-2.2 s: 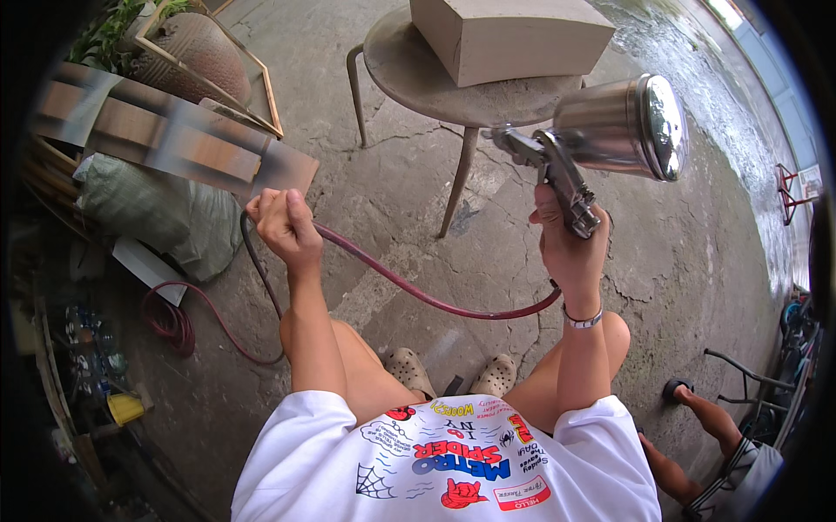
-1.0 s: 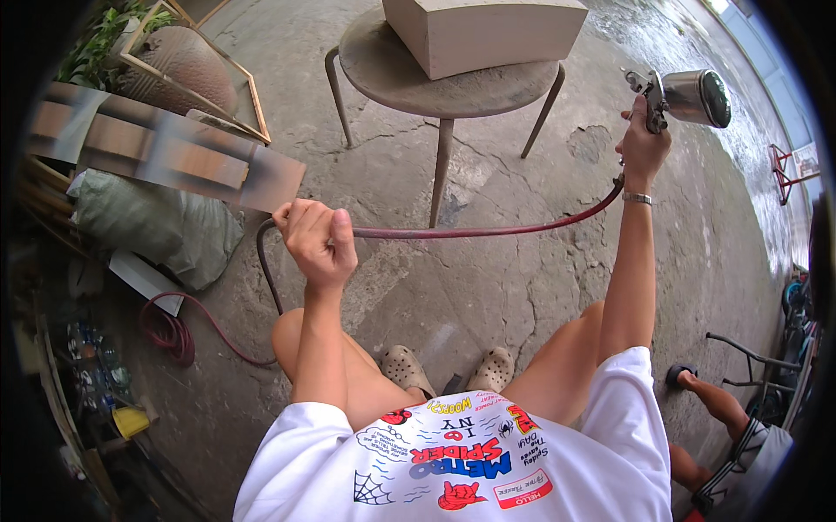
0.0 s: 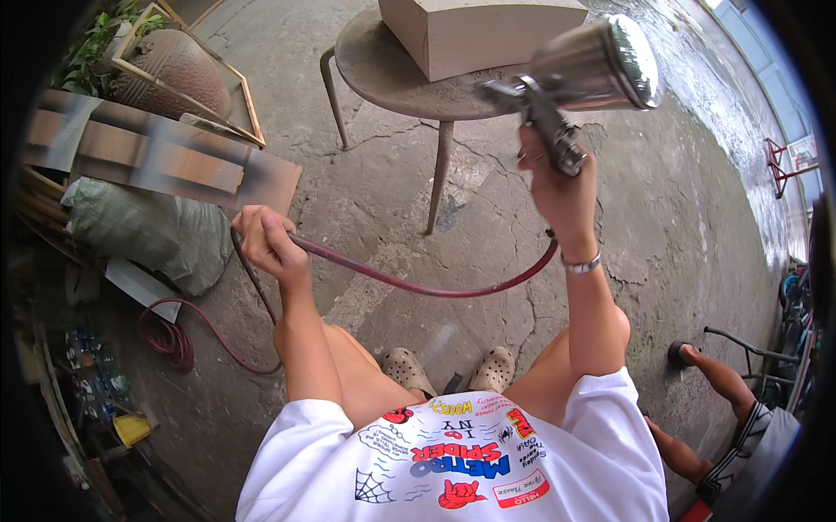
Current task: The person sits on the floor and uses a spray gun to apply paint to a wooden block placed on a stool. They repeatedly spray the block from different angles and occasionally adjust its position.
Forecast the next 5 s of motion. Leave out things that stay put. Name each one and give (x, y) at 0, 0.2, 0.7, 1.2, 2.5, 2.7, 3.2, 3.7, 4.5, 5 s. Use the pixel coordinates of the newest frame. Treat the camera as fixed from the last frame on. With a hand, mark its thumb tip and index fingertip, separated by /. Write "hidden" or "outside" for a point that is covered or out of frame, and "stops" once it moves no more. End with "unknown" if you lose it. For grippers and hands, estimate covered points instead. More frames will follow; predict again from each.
silver spray gun with cup: (564, 89) (609, 88) (670, 93) (584, 86) (683, 79) (659, 70) (567, 63) (588, 59) (685, 65) (631, 53)
red air hose: (359, 269) (372, 258) (389, 237) (362, 266) (395, 230) (384, 241) (356, 263) (359, 259) (389, 224) (373, 254)
left hand: (265, 216)/(285, 234) (286, 219)/(302, 235) (323, 213)/(332, 232) (269, 213)/(292, 234) (326, 208)/(335, 225) (303, 205)/(318, 223) (265, 208)/(290, 228) (270, 209)/(291, 228) (319, 205)/(329, 220) (285, 204)/(305, 224)
right hand: (517, 133)/(519, 144) (574, 108)/(569, 128) (637, 85)/(623, 110) (550, 115)/(543, 131) (648, 72)/(636, 91) (628, 75)/(617, 96) (517, 105)/(519, 120) (545, 87)/(542, 107) (648, 58)/(637, 77) (595, 71)/(586, 96)

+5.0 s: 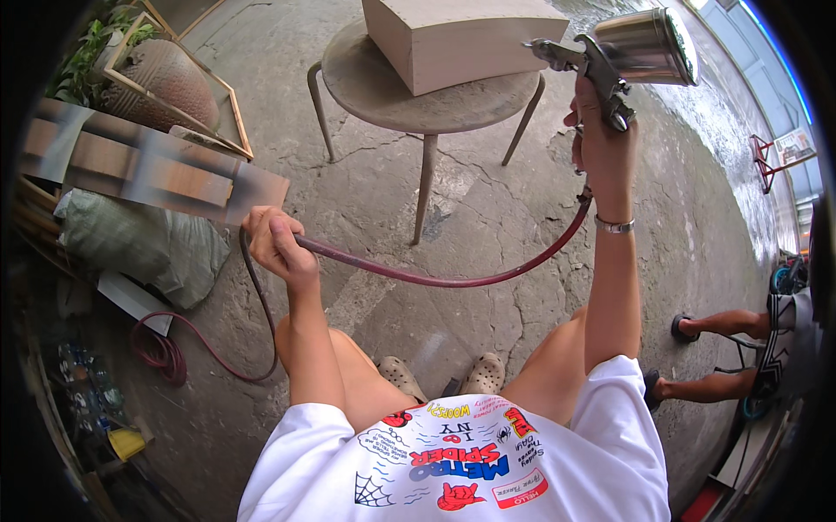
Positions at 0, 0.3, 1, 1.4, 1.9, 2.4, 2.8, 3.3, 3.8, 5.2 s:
silver spray gun with cup: (614, 63) (558, 54) (566, 48) (633, 56) (617, 82) (508, 100) (589, 82) (658, 104) (542, 102) (583, 112)
red air hose: (363, 265) (348, 275) (350, 273) (379, 258) (365, 269) (350, 287) (369, 265) (388, 242) (356, 279) (354, 278)
left hand: (277, 217)/(297, 236) (260, 224)/(284, 244) (268, 227)/(286, 245) (323, 229)/(324, 244) (291, 222)/(304, 240) (276, 222)/(294, 242) (301, 217)/(311, 235) (326, 213)/(330, 235) (280, 215)/(296, 238) (278, 226)/(293, 245)
right hand: (578, 82)/(570, 106) (512, 93)/(515, 115) (517, 78)/(520, 100) (599, 67)/(593, 97) (580, 100)/(571, 123) (461, 163)/(464, 160) (552, 105)/(548, 120) (621, 97)/(609, 118) (501, 140)/(502, 147) (548, 129)/(541, 147)

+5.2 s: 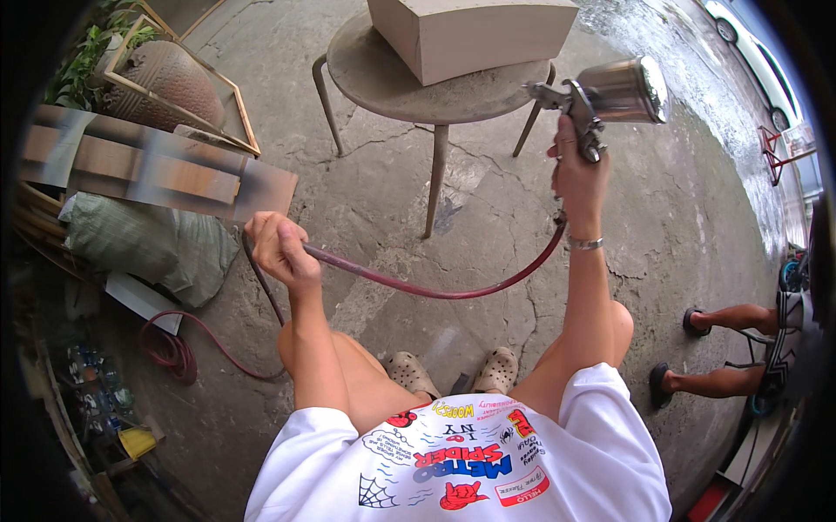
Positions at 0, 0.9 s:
silver spray gun with cup: (596, 102) (641, 97)
red air hose: (366, 274) (392, 242)
left hand: (285, 222)/(302, 241) (328, 205)/(323, 235)
right hand: (561, 119)/(554, 138) (602, 104)/(593, 129)

